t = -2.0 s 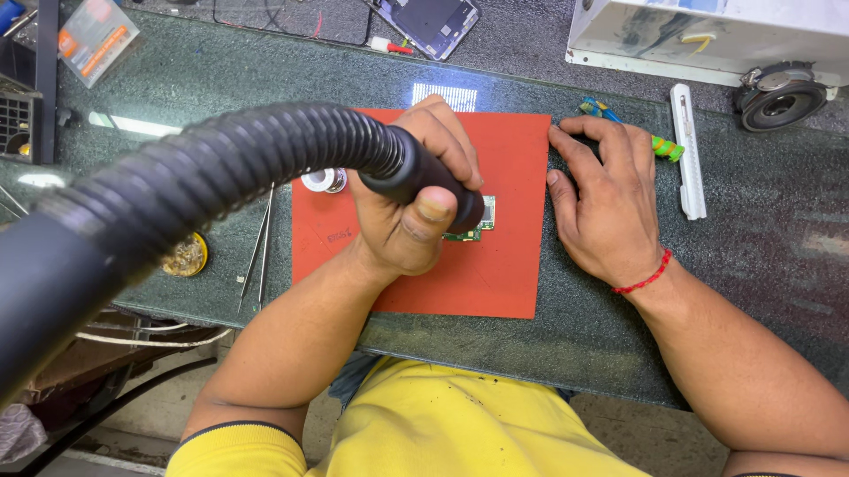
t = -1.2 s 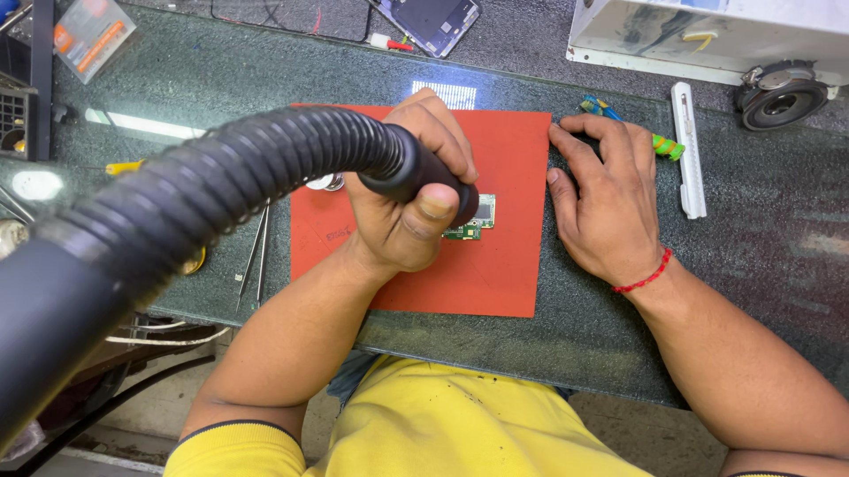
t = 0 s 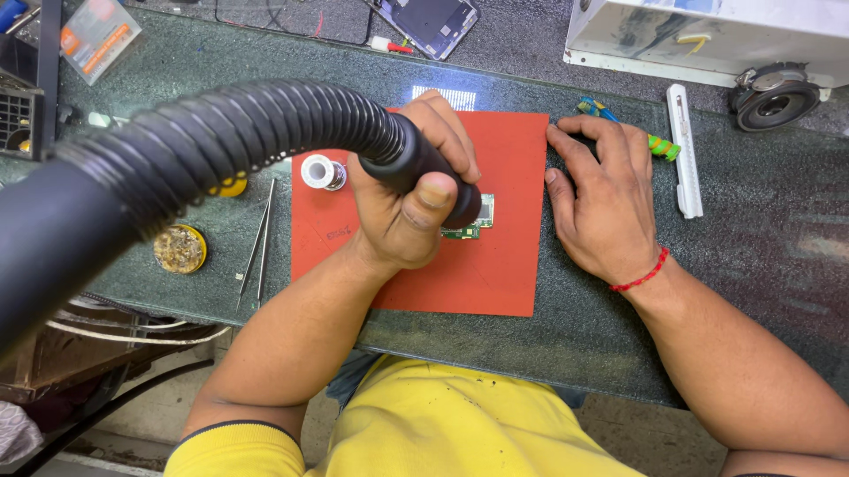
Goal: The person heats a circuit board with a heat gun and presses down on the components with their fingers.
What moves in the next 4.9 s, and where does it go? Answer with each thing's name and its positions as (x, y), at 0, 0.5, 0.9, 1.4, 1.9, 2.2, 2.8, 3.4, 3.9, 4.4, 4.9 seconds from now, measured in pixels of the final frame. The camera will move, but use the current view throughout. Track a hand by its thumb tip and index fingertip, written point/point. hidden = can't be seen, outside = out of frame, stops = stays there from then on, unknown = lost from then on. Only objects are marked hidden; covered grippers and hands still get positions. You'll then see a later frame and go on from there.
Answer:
black heat gun with ribbed hose: (419, 166) (421, 181) (417, 172) (418, 183) (422, 176) (420, 170) (424, 175) (413, 176) (417, 169) (415, 180) (418, 180)
left hand: (446, 192)/(454, 170) (436, 208)/(459, 172) (428, 201)/(452, 172) (439, 211)/(458, 178) (449, 205)/(456, 178) (452, 198)/(458, 172) (455, 205)/(460, 176) (435, 203)/(451, 172) (443, 199)/(452, 174) (434, 211)/(449, 174) (434, 207)/(453, 173)

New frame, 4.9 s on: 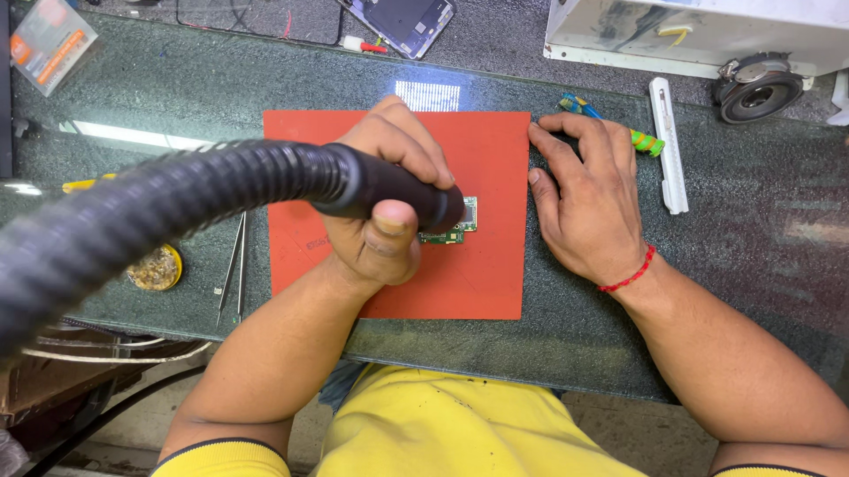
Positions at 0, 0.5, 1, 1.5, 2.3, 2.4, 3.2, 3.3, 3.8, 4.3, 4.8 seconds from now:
left hand: (403, 220)/(427, 179) (425, 213)/(434, 181) (412, 221)/(428, 186) (411, 224)/(428, 184) (418, 223)/(434, 184) (410, 227)/(435, 186) (415, 217)/(429, 186) (416, 221)/(433, 182) (425, 228)/(434, 188) stops

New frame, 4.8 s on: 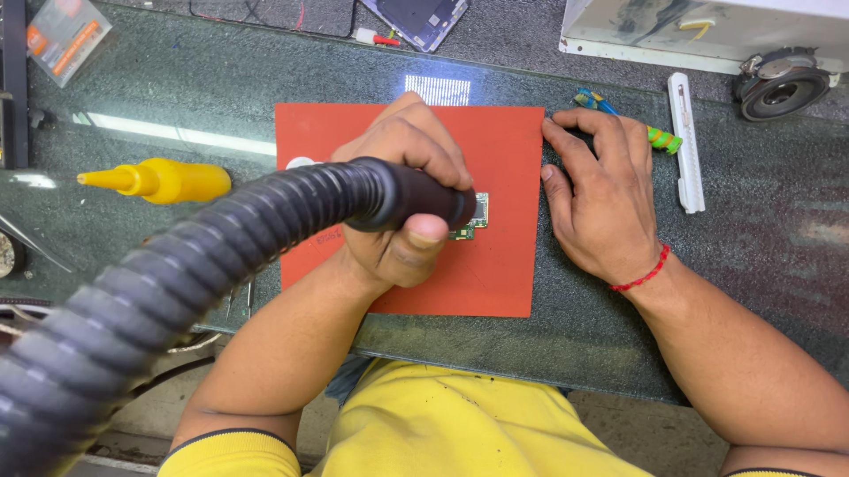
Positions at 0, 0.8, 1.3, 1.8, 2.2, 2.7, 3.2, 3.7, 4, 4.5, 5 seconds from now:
black heat gun with ribbed hose: (409, 196) (402, 187) (375, 220) (376, 219) (401, 189) (414, 194) (420, 198) (420, 191) (417, 192) (409, 194) (422, 186)
left hand: (444, 225)/(451, 179) (423, 221)/(444, 178) (340, 293)/(417, 189) (354, 292)/(423, 192) (413, 229)/(442, 181) (447, 235)/(458, 187) (453, 244)/(458, 185) (444, 233)/(457, 186) (447, 235)/(457, 188) (443, 232)/(454, 181) (452, 226)/(458, 183)
right hand: (547, 173)/(546, 127) (547, 172)/(545, 125) (524, 210)/(493, 196) (523, 211)/(487, 190) (497, 238)/(489, 181) (489, 235)/(484, 193) (490, 236)/(484, 195) (491, 237)/(485, 193) (490, 235)/(493, 168) (491, 236)/(492, 190) (489, 235)/(493, 191)

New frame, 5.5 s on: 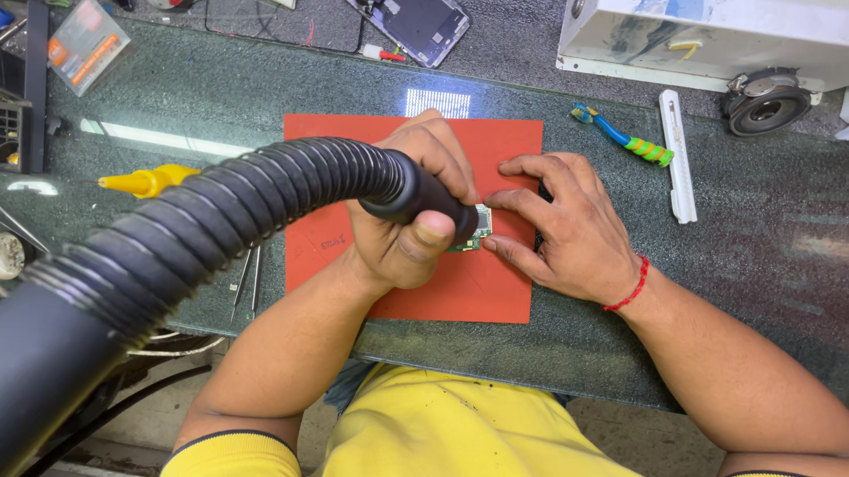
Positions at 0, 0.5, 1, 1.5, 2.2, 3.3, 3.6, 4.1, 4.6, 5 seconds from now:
left hand: (446, 231)/(452, 196) (444, 228)/(452, 188) (441, 222)/(453, 186) (450, 220)/(455, 186) (448, 219)/(455, 177) (442, 225)/(454, 183) stops
right hand: (490, 245)/(493, 202) (491, 245)/(494, 202) (493, 247)/(500, 199) (496, 246)/(508, 167) (500, 235)/(505, 161) (496, 239)/(500, 170) (497, 240)/(499, 171) (497, 240)/(496, 176) stops

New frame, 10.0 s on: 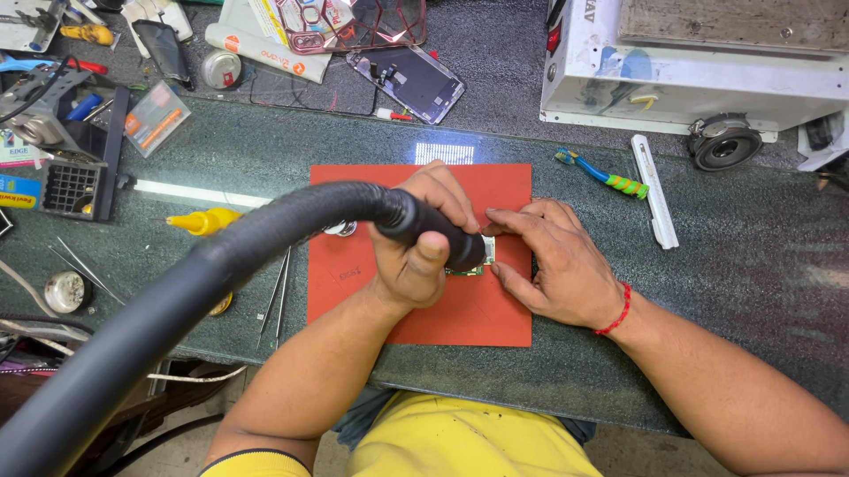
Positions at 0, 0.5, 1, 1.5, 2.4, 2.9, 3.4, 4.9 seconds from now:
left hand: (441, 245)/(457, 222) (435, 243)/(450, 220) (427, 242)/(445, 217) (419, 241)/(442, 215) (431, 256)/(451, 224) (437, 242)/(454, 220) (436, 256)/(452, 222) (442, 262)/(455, 227)
right hand: (499, 269)/(492, 210) (498, 269)/(488, 212) (496, 269)/(488, 211) (496, 270)/(487, 211) (495, 270)/(492, 213) (493, 272)/(490, 233) stops

